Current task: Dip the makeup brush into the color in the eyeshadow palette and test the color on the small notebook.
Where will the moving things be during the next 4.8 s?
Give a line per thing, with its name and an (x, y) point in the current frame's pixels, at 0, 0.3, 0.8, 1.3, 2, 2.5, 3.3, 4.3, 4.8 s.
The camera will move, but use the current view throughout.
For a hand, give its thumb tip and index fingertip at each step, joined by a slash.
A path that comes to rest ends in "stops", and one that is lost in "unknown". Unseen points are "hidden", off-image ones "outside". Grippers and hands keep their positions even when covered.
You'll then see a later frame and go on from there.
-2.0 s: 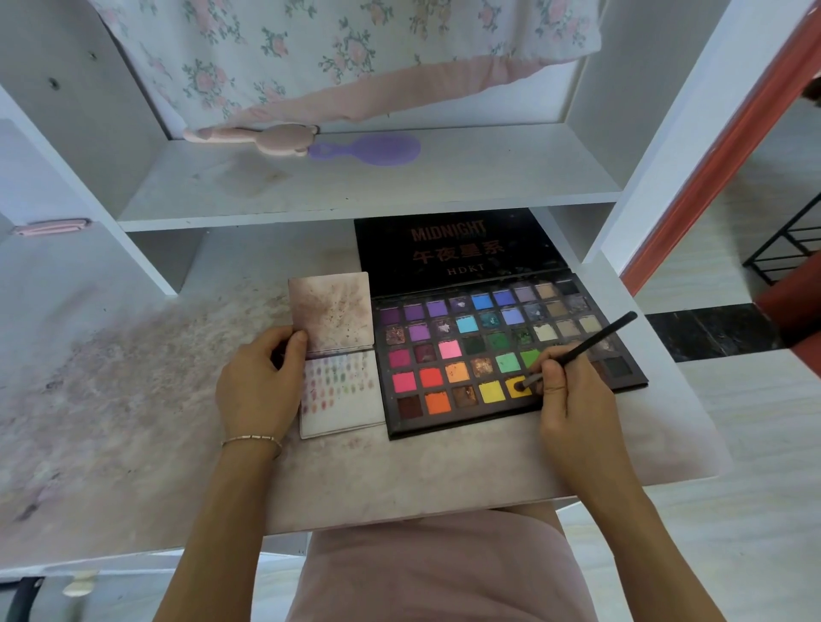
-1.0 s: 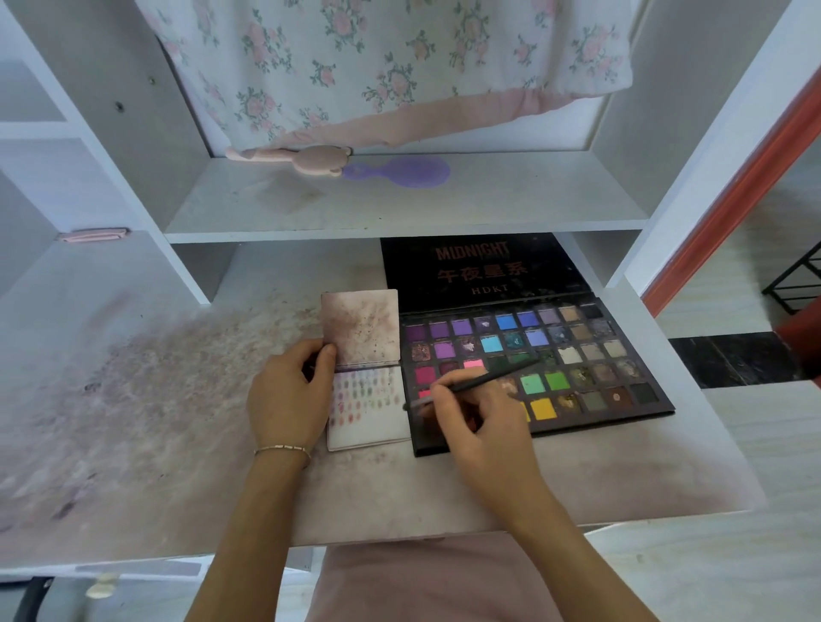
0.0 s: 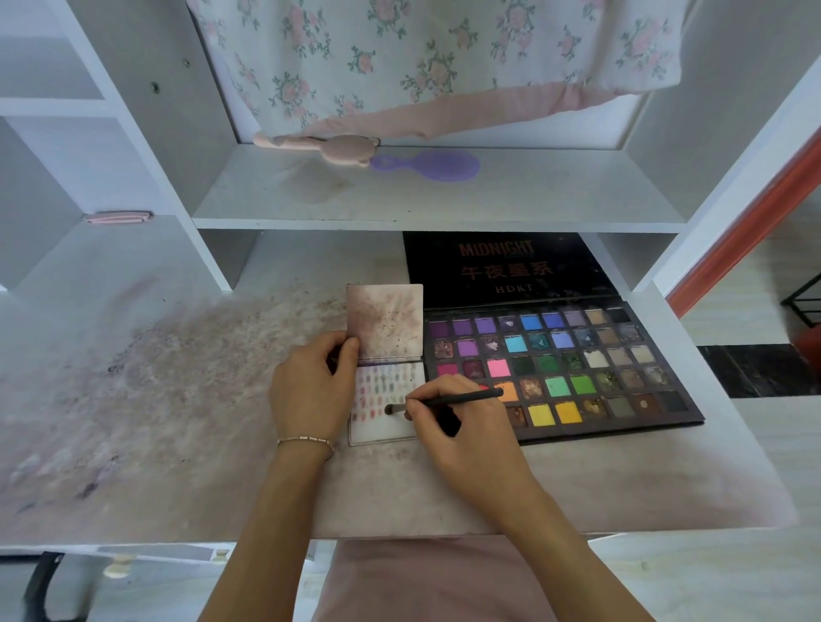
black makeup brush: (444, 400) (444, 400) (444, 401) (488, 383) (694, 379) (665, 378) (674, 381) (453, 390) (449, 392)
right hand: (407, 401)/(402, 402) (406, 402)/(401, 404) (406, 401)/(401, 402) (441, 375)/(438, 375) (637, 375)/(627, 377) (616, 382)/(613, 391) (627, 381)/(619, 388) (414, 390)/(410, 394) (412, 394)/(405, 395)

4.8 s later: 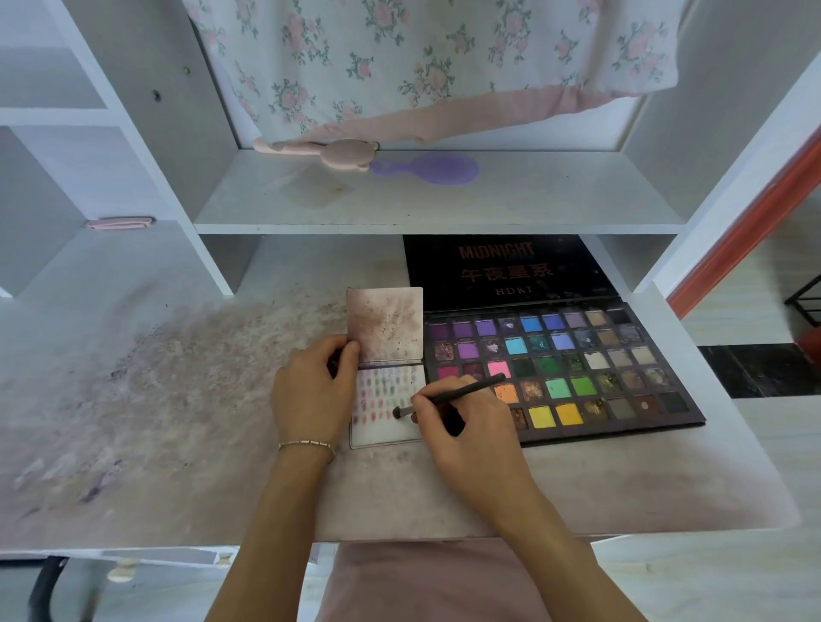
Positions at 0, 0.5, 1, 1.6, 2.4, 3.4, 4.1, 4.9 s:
black makeup brush: (449, 395) (448, 396) (450, 396) (521, 392) (725, 385) (704, 385) (482, 397) (464, 399)
right hand: (413, 397)/(406, 398) (412, 398)/(407, 396) (413, 396)/(405, 395) (478, 379)/(461, 366) (673, 386)/(663, 388) (652, 385)/(646, 386) (438, 392)/(445, 404) (426, 397)/(430, 407)

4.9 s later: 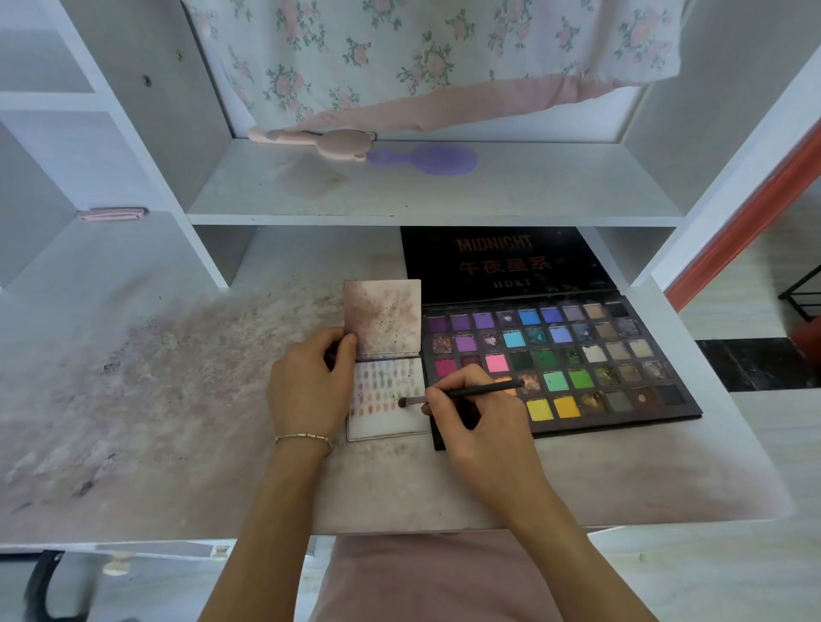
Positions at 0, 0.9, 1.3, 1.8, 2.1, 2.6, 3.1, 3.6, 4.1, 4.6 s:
black makeup brush: (462, 392) (462, 393) (467, 395) (577, 406) (675, 407) (730, 417) (726, 416) (725, 413) (552, 389) (469, 390)
right hand: (423, 390)/(428, 400) (424, 389)/(429, 400) (425, 391)/(430, 401) (529, 388)/(520, 377) (611, 386)/(616, 380) (674, 399)/(669, 392) (675, 397)/(672, 394) (665, 396)/(658, 392) (505, 383)/(507, 389) (427, 390)/(433, 400)

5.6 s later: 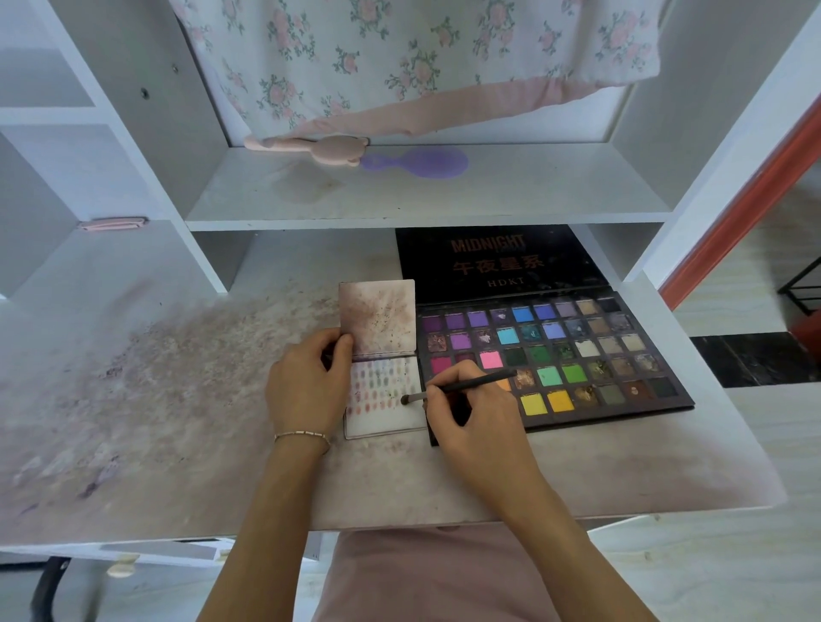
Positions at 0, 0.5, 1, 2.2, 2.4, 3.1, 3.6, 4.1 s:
black makeup brush: (459, 386) (477, 382) (520, 384) (737, 410) (731, 410) (713, 425) (528, 405) (469, 390)
left hand: (340, 334)/(347, 330) (342, 333)/(347, 330) (366, 364)/(323, 326) (449, 449)/(442, 420) (449, 449)/(442, 420) (448, 450)/(443, 420) (414, 451)/(410, 419) (373, 447)/(371, 428)
right hand: (422, 387)/(426, 393) (436, 381)/(437, 387) (476, 370)/(470, 361) (692, 390)/(691, 386) (687, 390)/(687, 387) (652, 398)/(651, 390) (484, 397)/(480, 397) (429, 389)/(432, 394)

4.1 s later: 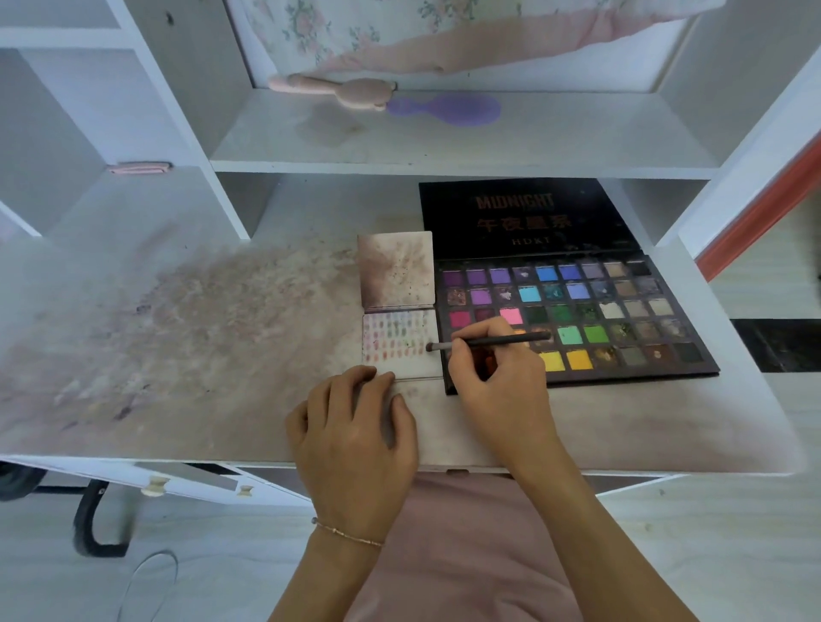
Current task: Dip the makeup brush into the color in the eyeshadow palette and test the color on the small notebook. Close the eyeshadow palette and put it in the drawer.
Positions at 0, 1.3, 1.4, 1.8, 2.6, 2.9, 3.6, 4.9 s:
black makeup brush: (488, 341) (484, 347) (496, 343) (527, 336) (530, 321) (502, 301) (339, 278) (319, 266)
small swatch notebook: (399, 309) (399, 309) (399, 309) (399, 309) (403, 350) (390, 339) (290, 259) (279, 223)
black eyeshadow palette: (554, 296) (554, 296) (554, 296) (554, 296) (554, 296) (554, 296) (554, 296) (500, 378)
left hand: (388, 391)/(388, 375) (391, 394)/(386, 376) (392, 394)/(387, 377) (374, 340)/(348, 294) (405, 328)/(408, 318) (388, 356)/(398, 309) (277, 267)/(290, 240) (395, 309)/(369, 262)
right hand: (447, 339)/(450, 343) (445, 345)/(446, 347) (456, 339)/(455, 343) (483, 323)/(478, 322) (508, 311)/(495, 323) (480, 304)/(473, 336) (325, 251)/(350, 266) (482, 284)/(476, 263)

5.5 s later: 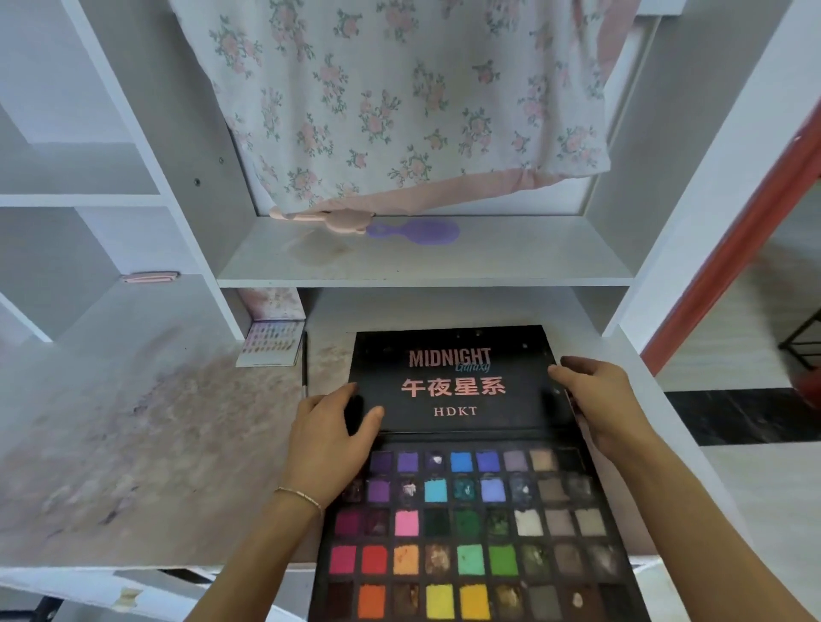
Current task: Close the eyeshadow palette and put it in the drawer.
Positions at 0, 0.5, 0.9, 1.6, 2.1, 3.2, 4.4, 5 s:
black eyeshadow palette: (464, 481) (452, 490) (438, 407) (436, 440) stops
white desk drawer: hidden hidden (438, 570) (438, 570) (438, 570) (441, 608) outside outside
left hand: (375, 402)/(352, 371) (344, 380)/(331, 349) (303, 332)/(315, 370) (331, 537)/(309, 481) (324, 551)/(309, 499) outside/(345, 596) outside (338, 479)/(309, 446)
right hand: (548, 366)/(559, 357) (552, 366)/(559, 352) (531, 317)/(529, 314) (543, 439)/(525, 412) outside/(439, 594) outside outside (520, 497)/(497, 481)

